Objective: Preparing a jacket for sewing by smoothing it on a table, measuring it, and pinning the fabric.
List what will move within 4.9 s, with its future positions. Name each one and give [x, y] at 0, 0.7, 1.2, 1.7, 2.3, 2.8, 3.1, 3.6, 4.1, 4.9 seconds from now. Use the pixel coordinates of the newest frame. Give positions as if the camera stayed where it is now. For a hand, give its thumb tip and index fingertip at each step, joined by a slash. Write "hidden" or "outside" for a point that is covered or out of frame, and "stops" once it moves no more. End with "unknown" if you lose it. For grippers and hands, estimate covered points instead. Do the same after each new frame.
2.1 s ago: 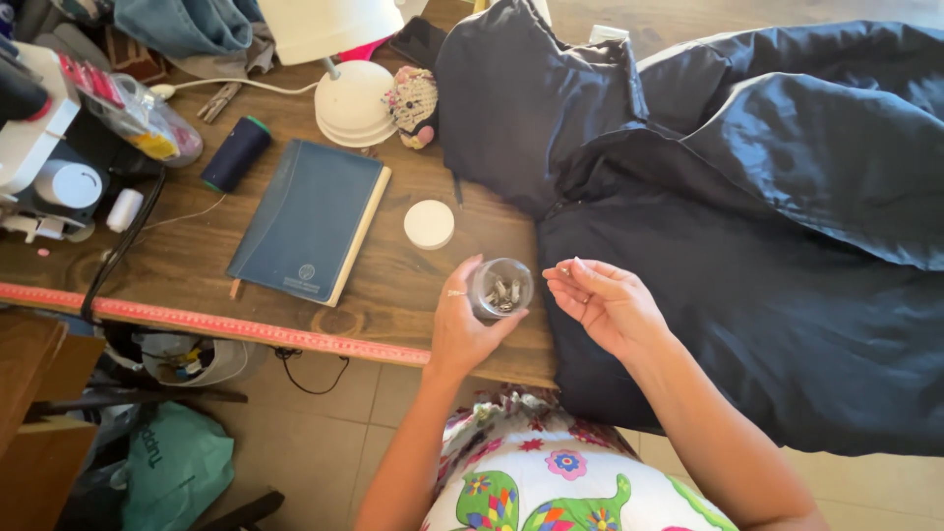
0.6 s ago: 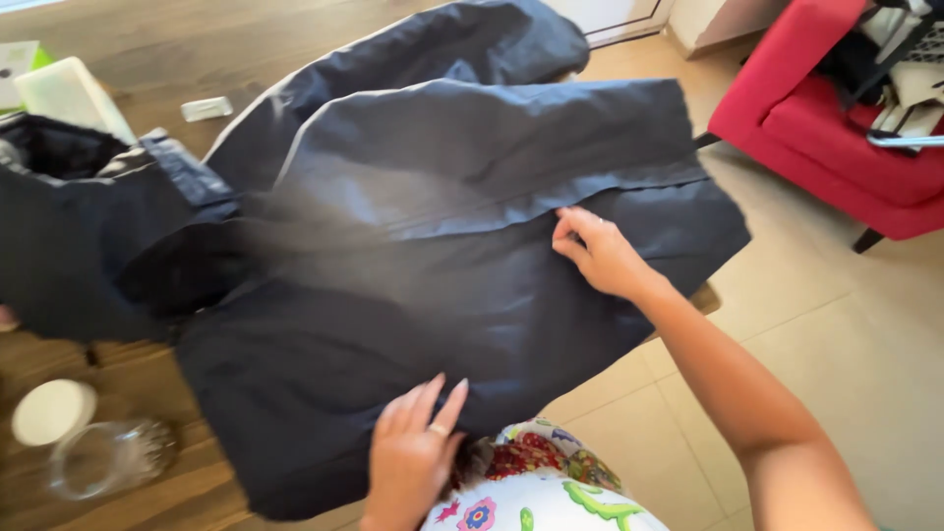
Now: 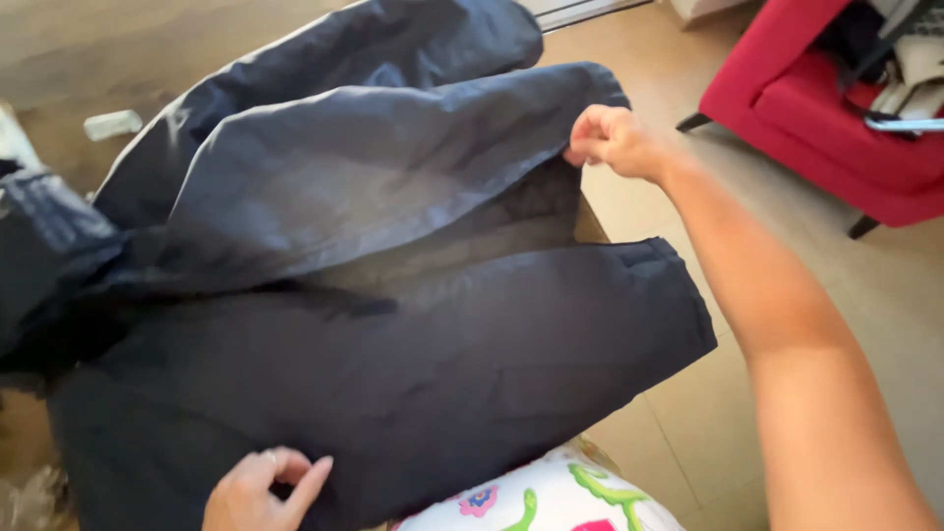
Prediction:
navy hooded jacket: [317, 280] [355, 293] [441, 292] [492, 280] [502, 270] [504, 280] [501, 278] [510, 272] [501, 274] [541, 274]
left hand: [325, 466]/[309, 473] [765, 383]/[756, 341] [668, 270]/[667, 273] [648, 257]/[618, 273] [651, 255]/[615, 274] [655, 262]/[636, 270] [653, 255]/[643, 259] [650, 259]/[646, 263] [642, 254]/[640, 261] [676, 256]/[701, 265]
right hand: [573, 156]/[576, 151] [661, 239]/[654, 235] [668, 247]/[660, 239] [656, 244]/[647, 247] [651, 243]/[647, 247] [672, 261]/[658, 249] [665, 246]/[660, 245] [671, 254]/[667, 250] [667, 247]/[669, 242] [645, 241]/[650, 237]

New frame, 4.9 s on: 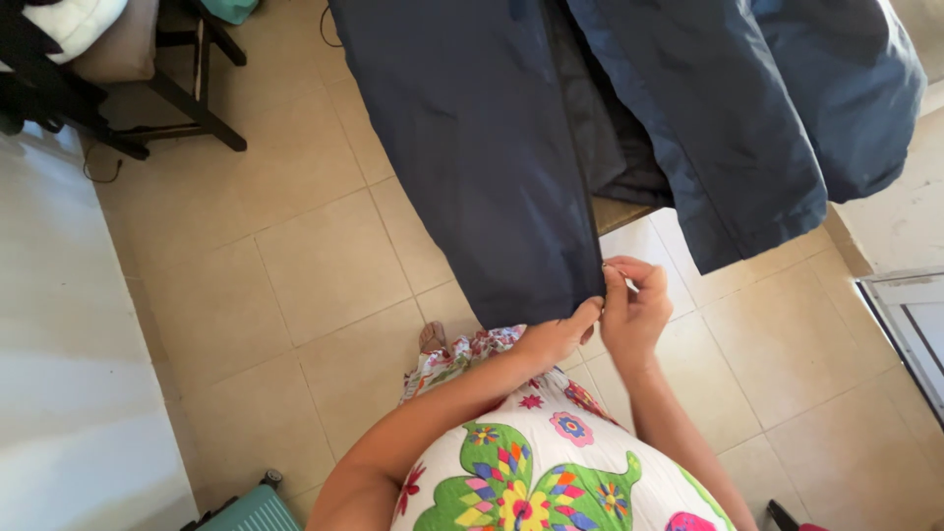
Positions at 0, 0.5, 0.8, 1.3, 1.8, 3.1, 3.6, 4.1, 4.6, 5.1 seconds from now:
navy hooded jacket: [561, 103] [558, 106] [561, 110] [560, 106] [561, 93] [559, 38] [574, 52] outside outside outside
small metal zipper slider: [596, 282] [591, 282] [595, 301] [591, 303] hidden hidden hidden hidden hidden hidden
left hand: [597, 297]/[590, 333] [580, 285]/[574, 330] [577, 280]/[578, 330] [575, 277]/[583, 322] [583, 295]/[581, 342] [515, 223]/[574, 156] [528, 226]/[540, 213] outside outside outside
right hand: [611, 269]/[616, 274] [602, 263]/[588, 268] [607, 282]/[594, 291] [595, 301]/[597, 298] [581, 195]/[586, 196] [559, 32]/[563, 33] outside outside outside outside

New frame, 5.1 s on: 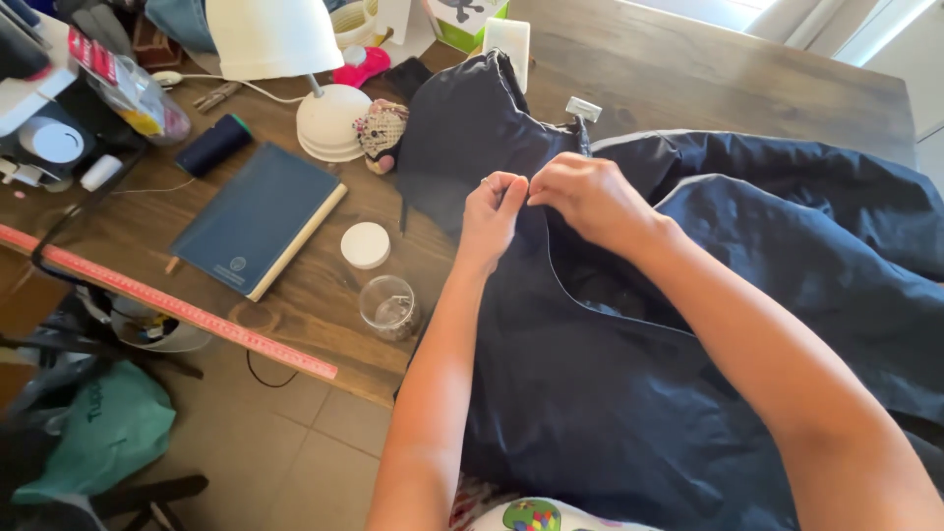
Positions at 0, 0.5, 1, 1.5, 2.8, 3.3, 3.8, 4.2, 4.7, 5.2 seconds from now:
navy hooded jacket: [664, 317] [675, 327] [700, 328] [807, 358] [790, 382] [801, 395] [765, 373] [783, 375] [738, 360] [719, 340]
small metal zipper slider: hidden hidden hidden hidden hidden hidden hidden outside [921, 464] [899, 501]
left hand: [522, 178]/[526, 185] [447, 166]/[449, 175] [649, 253]/[652, 212] [867, 480]/[842, 453] [936, 508]/[919, 494] [924, 514]/[917, 492] [866, 480]/[856, 461] [920, 481]/[907, 459] [907, 480]/[919, 473] [883, 503]/[896, 498]
right hand: [531, 194]/[537, 196] [632, 319]/[643, 319] [879, 450]/[874, 459] [926, 486]/[904, 476] [937, 490]/[932, 489] outside/[932, 500] [934, 498]/[916, 500] outside [905, 503]/[896, 484] [905, 509]/[892, 512]

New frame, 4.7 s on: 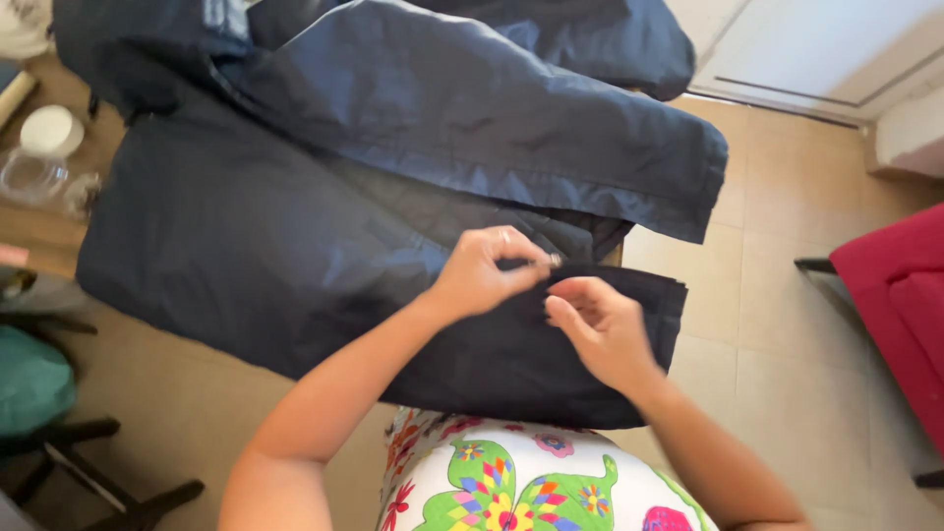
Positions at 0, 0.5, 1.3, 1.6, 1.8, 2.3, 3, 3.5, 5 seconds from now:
navy hooded jacket: [383, 192] [381, 179] [354, 165] [349, 158] [359, 154] [370, 158] [365, 183] [369, 172] [353, 170]
small metal zipper slider: [555, 261] [556, 301] [653, 320] [619, 301] [632, 315] hidden hidden hidden hidden
left hand: [546, 278]/[551, 269] [542, 305]/[552, 299] [515, 315]/[519, 310] [579, 329]/[619, 281] [623, 328]/[633, 317] [643, 324]/[626, 322] [449, 156]/[438, 159] [457, 195]/[474, 172] [547, 235]/[524, 225]
right hand: [555, 301]/[552, 287] [557, 306]/[554, 313] [653, 320]/[653, 332] [619, 303]/[625, 316] [631, 314]/[636, 327] [681, 331]/[684, 349] [636, 217]/[636, 207] [630, 269]/[637, 250] [718, 233]/[713, 227]

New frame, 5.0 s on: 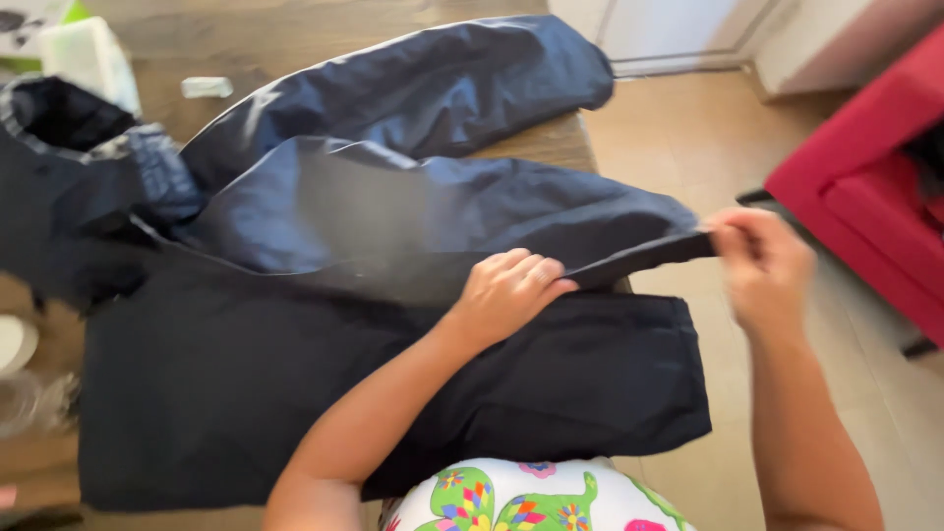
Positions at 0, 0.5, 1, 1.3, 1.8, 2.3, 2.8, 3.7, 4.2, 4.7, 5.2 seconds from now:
navy hooded jacket: [361, 280] [378, 292] [347, 309] [339, 289] [351, 288] [352, 281] [346, 287] [318, 262] [323, 251] [311, 236] [346, 279]
left hand: [576, 280]/[550, 278] [308, 268]/[295, 251] [309, 261]/[297, 268] [224, 245]/[198, 212] [253, 271]/[225, 232] [260, 256]/[261, 246] [262, 261]/[264, 252] [284, 273]/[311, 269] [285, 269]/[315, 272] [310, 271]/[318, 258] [281, 279]/[282, 268]
right hand: [722, 226]/[716, 222] [776, 215]/[769, 204] [430, 265]/[442, 213] [385, 269]/[383, 261] [352, 275]/[349, 255] [255, 261]/[260, 242] [243, 262]/[237, 243] [317, 275]/[313, 267] [340, 269]/[343, 268] [346, 260]/[351, 258] [281, 280]/[274, 277]

